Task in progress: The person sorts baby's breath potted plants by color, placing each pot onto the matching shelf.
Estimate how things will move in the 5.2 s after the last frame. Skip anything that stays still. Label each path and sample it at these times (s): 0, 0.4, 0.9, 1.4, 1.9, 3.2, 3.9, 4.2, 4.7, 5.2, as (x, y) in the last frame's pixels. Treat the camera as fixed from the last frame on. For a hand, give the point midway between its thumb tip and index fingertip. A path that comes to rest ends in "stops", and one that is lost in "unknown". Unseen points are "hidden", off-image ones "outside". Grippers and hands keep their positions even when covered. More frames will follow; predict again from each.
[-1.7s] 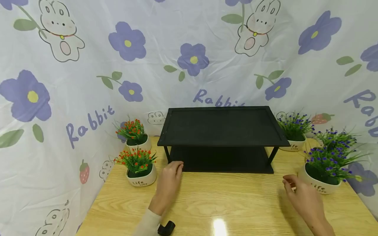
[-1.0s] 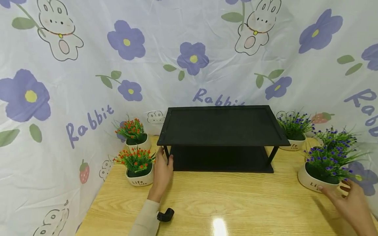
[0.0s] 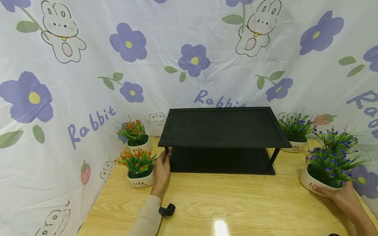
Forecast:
purple flowers in white pot: (325, 172) (325, 172) (324, 171) (328, 161) (333, 146) (298, 108) (262, 99) (249, 97) (228, 96) (210, 95)
right hand: (320, 174) (322, 176) (321, 175) (323, 167) (322, 150) (297, 115) (261, 104) (248, 101) (228, 101) (211, 99)

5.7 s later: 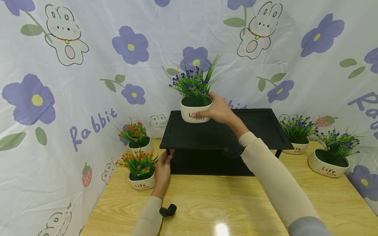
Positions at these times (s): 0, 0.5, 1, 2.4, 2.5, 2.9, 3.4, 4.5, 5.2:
purple flowers in white pot: (196, 98) (188, 100) (186, 105) (186, 110) stops
right hand: (196, 103) (188, 104) (185, 109) (185, 111) (187, 109) (201, 106) (226, 102) (300, 115) (340, 133)

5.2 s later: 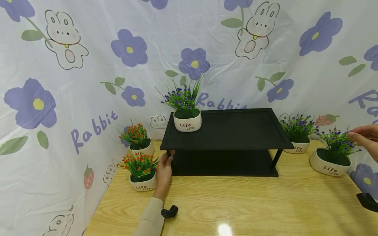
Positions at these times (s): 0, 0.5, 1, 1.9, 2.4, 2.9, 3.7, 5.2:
purple flowers in white pot: (335, 154) (335, 154) (335, 154) (334, 154) (333, 158) (333, 158) (333, 158) (340, 130)

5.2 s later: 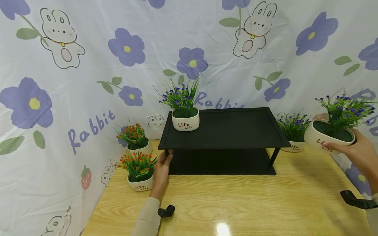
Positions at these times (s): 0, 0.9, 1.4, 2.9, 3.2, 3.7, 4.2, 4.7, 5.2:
purple flowers in white pot: (335, 128) (314, 112) (298, 106) (244, 95) (237, 96) (227, 101) (222, 106) stops
right hand: (330, 133) (311, 118) (294, 112) (242, 100) (234, 102) (225, 105) (219, 109) (219, 112) (219, 113)

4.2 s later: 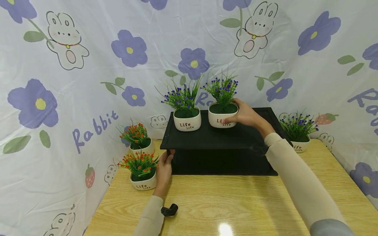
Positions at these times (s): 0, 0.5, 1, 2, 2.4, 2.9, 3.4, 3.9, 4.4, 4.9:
right hand: (221, 109) (221, 112) (220, 113) (234, 111) (250, 109) (275, 112) (298, 116) (315, 121) (316, 127) (304, 134)

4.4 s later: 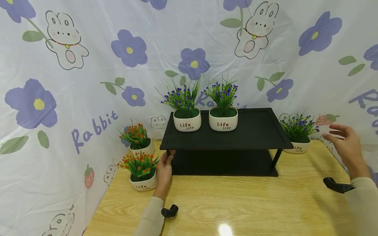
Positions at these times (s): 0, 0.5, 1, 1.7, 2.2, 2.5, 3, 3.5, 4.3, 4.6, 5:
purple flowers in white pot: (298, 136) (298, 136) (298, 136) (297, 139) (299, 140) (299, 141) (301, 141) (306, 140) (318, 125) (320, 121) (317, 115)
right hand: (316, 128) (304, 135) (296, 138) (296, 142) (294, 143) (293, 143) (296, 144) (302, 143) (315, 132) (316, 127) (313, 120)

